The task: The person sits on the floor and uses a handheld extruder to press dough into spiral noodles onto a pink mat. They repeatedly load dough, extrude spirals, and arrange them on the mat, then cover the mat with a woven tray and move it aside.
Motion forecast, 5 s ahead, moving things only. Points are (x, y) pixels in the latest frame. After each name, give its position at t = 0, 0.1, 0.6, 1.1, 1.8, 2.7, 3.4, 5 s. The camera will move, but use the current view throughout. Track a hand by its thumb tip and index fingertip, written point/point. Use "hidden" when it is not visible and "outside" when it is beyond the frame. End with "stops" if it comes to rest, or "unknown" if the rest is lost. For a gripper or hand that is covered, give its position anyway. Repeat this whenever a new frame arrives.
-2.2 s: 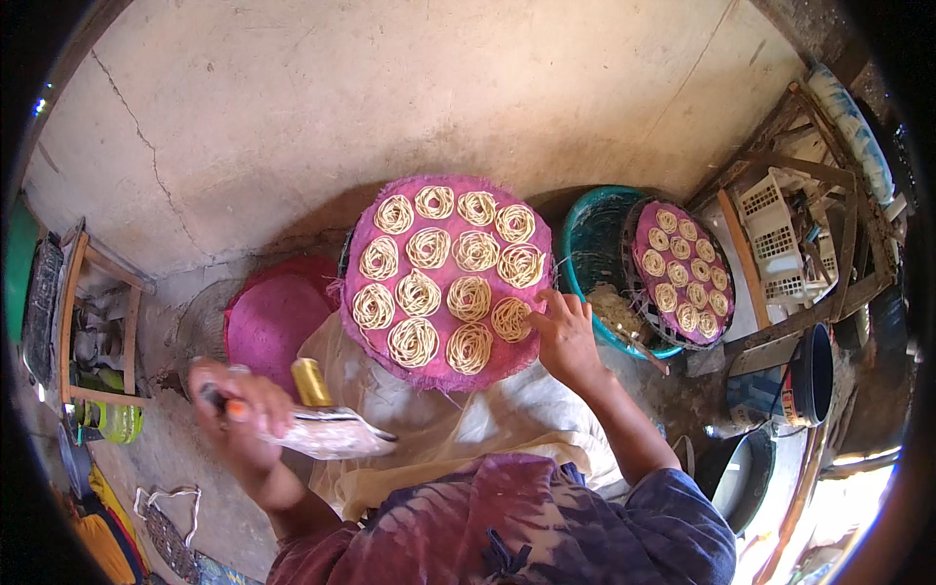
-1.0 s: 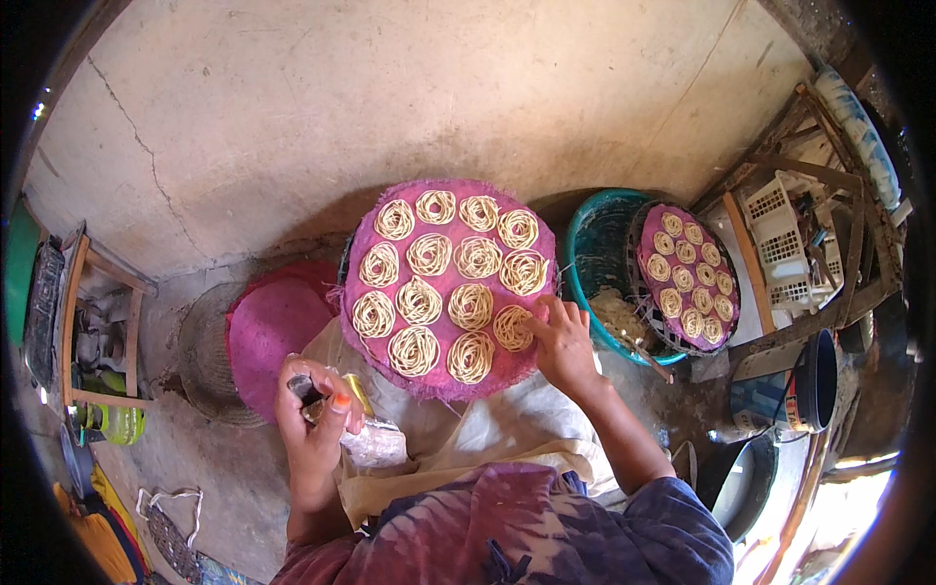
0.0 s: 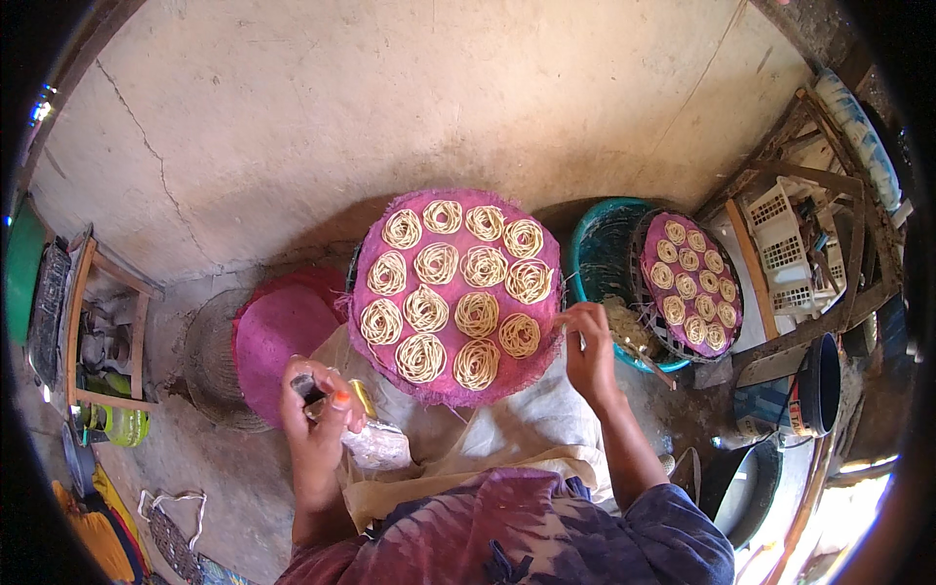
handheld dough extruder: (363, 436) (338, 436) (276, 384) (293, 405) stops
pink mat with raw noodle spirals: (455, 294) (455, 294) (455, 294) (452, 291) (472, 276) (474, 268) stops
white cloth: (475, 436) (475, 436) (475, 436) (475, 436) (475, 436) (459, 422) (445, 414) (452, 426)
left hand: (340, 391)/(324, 386) (285, 383)/(276, 378) (296, 354)/(290, 348) (395, 324)/(387, 302) (473, 353)/(463, 323) (300, 419)/(297, 419) (271, 418)/(271, 417) (298, 329)/(294, 333)
right hand: (572, 332)/(559, 320) (578, 328)/(576, 321) (544, 393)/(553, 369) (593, 392)/(580, 383) (583, 303)/(561, 299) (593, 407)/(596, 399) (585, 415)/(585, 405) (595, 385)/(601, 380)

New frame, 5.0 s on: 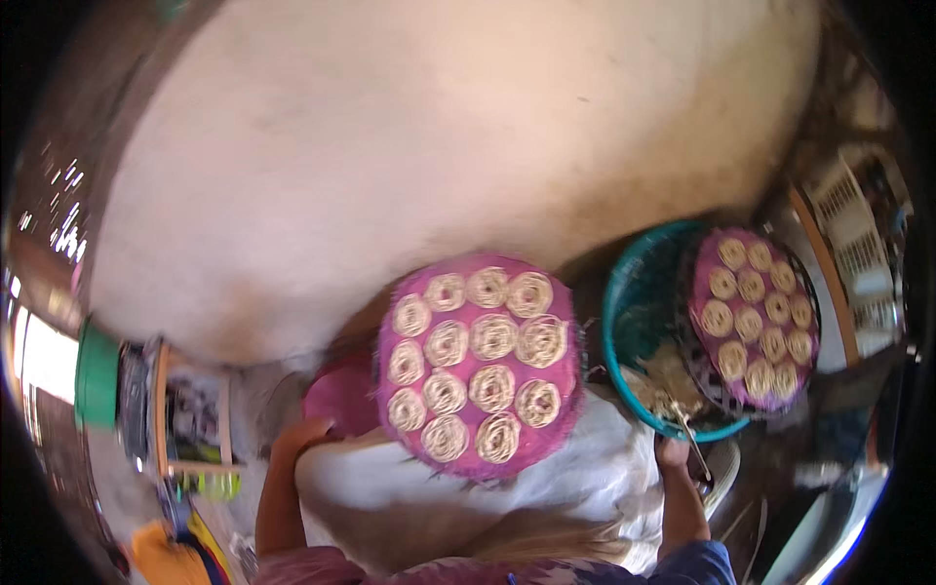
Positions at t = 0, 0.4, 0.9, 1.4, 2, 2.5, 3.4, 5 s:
white cloth: (483, 500) (509, 513) (510, 542) (526, 572) (552, 538) (574, 538) (599, 571) (599, 571)
small yellow cup: hidden hidden hidden hidden hidden outside outside (706, 569)
left hand: (343, 417)/(343, 418) (342, 438)/(333, 431) (361, 444)/(364, 456) (404, 448)/(406, 442) (438, 444)/(444, 449) (542, 438)/(537, 437) (533, 483)/(528, 477) (567, 577)/(546, 562)
right hand: (657, 435)/(663, 429) (652, 433)/(659, 426) (702, 503)/(678, 497) outside (668, 561)/(667, 550) outside outside outside

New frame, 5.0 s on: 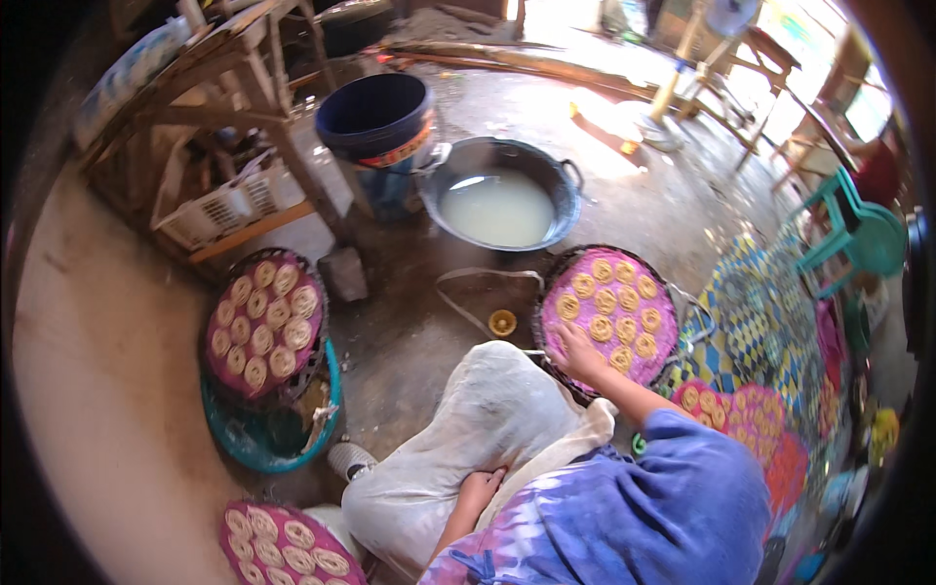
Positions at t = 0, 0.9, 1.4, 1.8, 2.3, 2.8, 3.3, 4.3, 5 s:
pink mat with steamed yellow spirals: (608, 316) (587, 326) (729, 367) (737, 406) stops
light woven bamboo tray: hidden hidden (611, 325) (608, 324) (613, 318) (443, 264) (421, 308) stops
small red-brown cup: hidden hidden hidden hidden hidden (555, 300) (555, 300) (523, 339) hidden
left hand: (504, 468)/(496, 486) (490, 466)/(481, 470) (492, 474)/(483, 481) (566, 340)/(563, 322) (584, 330)/(566, 302) (428, 320)/(407, 329) (509, 318)/(503, 294) (515, 318)/(519, 294) (553, 325)/(543, 318)
right hand: (551, 357)/(557, 330) (665, 338)/(666, 340) (793, 388)/(797, 393) (651, 374)/(649, 376) (594, 449)/(596, 448) (650, 388)/(655, 391) (634, 316)/(645, 290) (524, 344)/(526, 320) (645, 342)/(650, 348)

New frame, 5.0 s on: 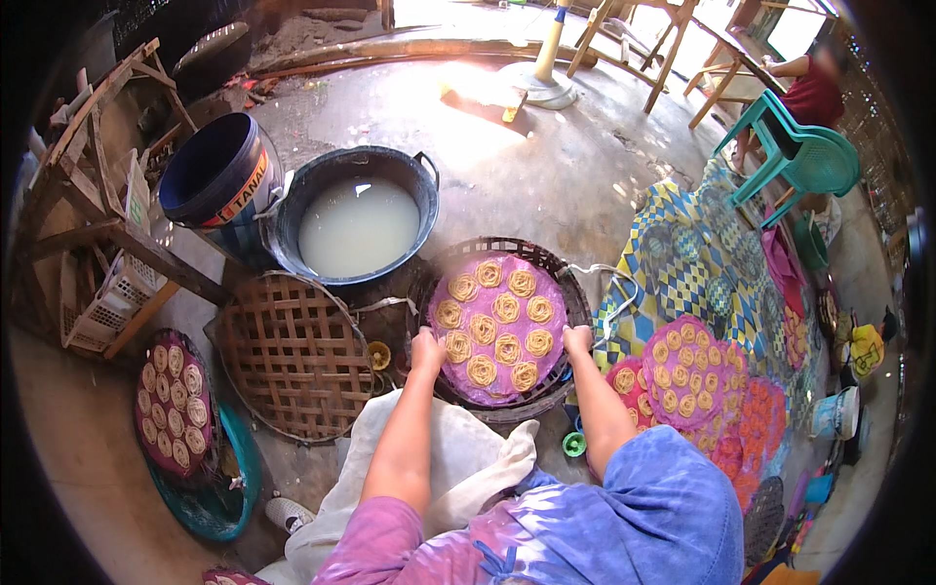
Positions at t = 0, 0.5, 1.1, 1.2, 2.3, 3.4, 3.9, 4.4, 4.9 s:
pink mat with steamed yellow spirals: (497, 328) (496, 323) (493, 321) (499, 320) (677, 379) stops
dark woven bamboo tray: hidden hidden hidden hidden (498, 330) (308, 355) stops
small blue cup: hidden hidden hidden hidden hidden (561, 368) (484, 380) (469, 394) (465, 382)
left hand: (443, 338)/(431, 332) (441, 330)/(433, 332) (439, 326)/(433, 329) (449, 324)/(443, 329) (442, 357)/(426, 348) (450, 351)/(440, 349) (477, 352)/(479, 357) (460, 374)/(469, 372) (454, 364)/(461, 360)
right hand: (562, 328)/(569, 332) (550, 324)/(557, 327) (552, 314)/(554, 317) (559, 308)/(561, 311) (522, 356)/(551, 336) (416, 328)/(426, 312) (532, 348)/(534, 348) (558, 344)/(563, 348) (554, 321)/(553, 328)

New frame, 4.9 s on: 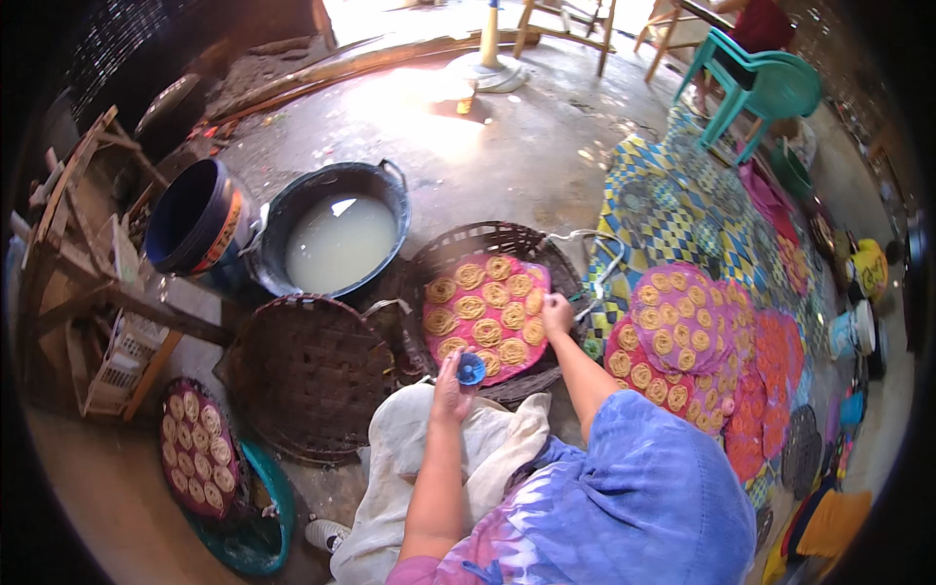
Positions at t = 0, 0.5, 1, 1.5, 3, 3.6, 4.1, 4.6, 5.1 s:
pink mat with raw noodle spirals: outside outside outside outside (305, 441) (495, 311) (486, 315) stops
red-pink mat with steamed yellow spirals: (487, 314) (694, 267) hidden hidden (683, 307) stops
small blue cup: (469, 369) (474, 369) (435, 475) hidden (344, 515) stops
left hand: (454, 353)/(461, 347) (460, 353)/(466, 348) (427, 475)/(421, 466) outside (247, 526)/(243, 528) (432, 283)/(430, 279) (482, 431)/(478, 420) (481, 440)/(483, 429) (480, 444)/(483, 432)
right hand: (546, 293)/(547, 300) (758, 259)/(764, 260) (417, 363)/(407, 350) (304, 579)/(303, 570) (458, 344)/(451, 340) (566, 301)/(570, 303) (437, 339)/(436, 335) (410, 367)/(413, 362) (523, 255)/(521, 255)

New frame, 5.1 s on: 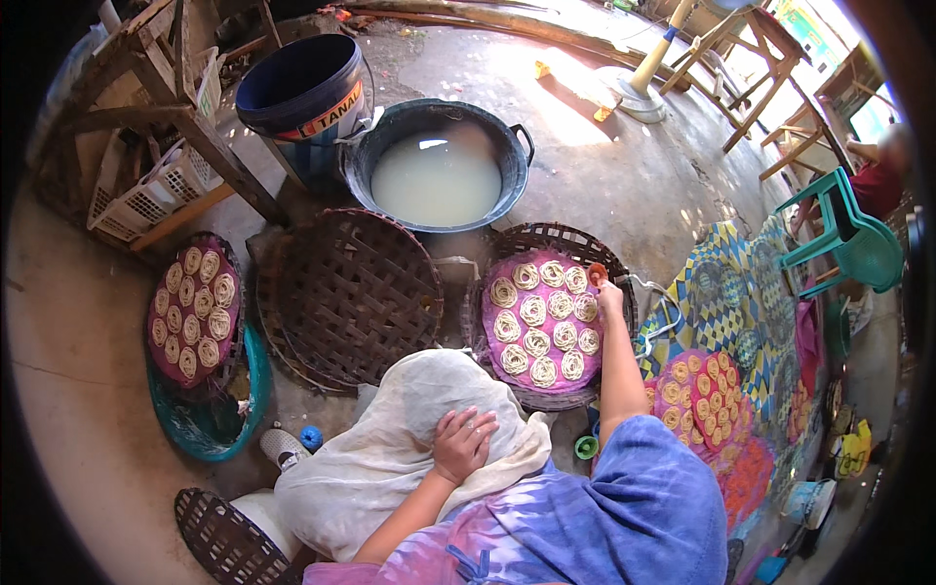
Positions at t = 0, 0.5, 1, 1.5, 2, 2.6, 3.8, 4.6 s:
woven tray with pink mat of raw spirals: (195, 313) (195, 313) (195, 313) (195, 313) (196, 305) (196, 308) (190, 354) (246, 536)
dark woven bamboo tray: (361, 295) (361, 295) (355, 296) (579, 256) (552, 318) (547, 315) (524, 291) (524, 291)
left hand: (487, 435)/(496, 425) (490, 434)/(497, 423) (487, 431)/(494, 418) (399, 376)/(399, 360) (179, 344)/(169, 339) (181, 381)/(172, 379) (206, 449)/(194, 446) outside
right hand: (596, 279)/(593, 277) (547, 281)/(549, 269) (387, 297)/(396, 285) (602, 291)/(611, 297) (572, 345)/(583, 349) (573, 340)/(580, 338) (246, 344)/(243, 331) (289, 501)/(282, 483)

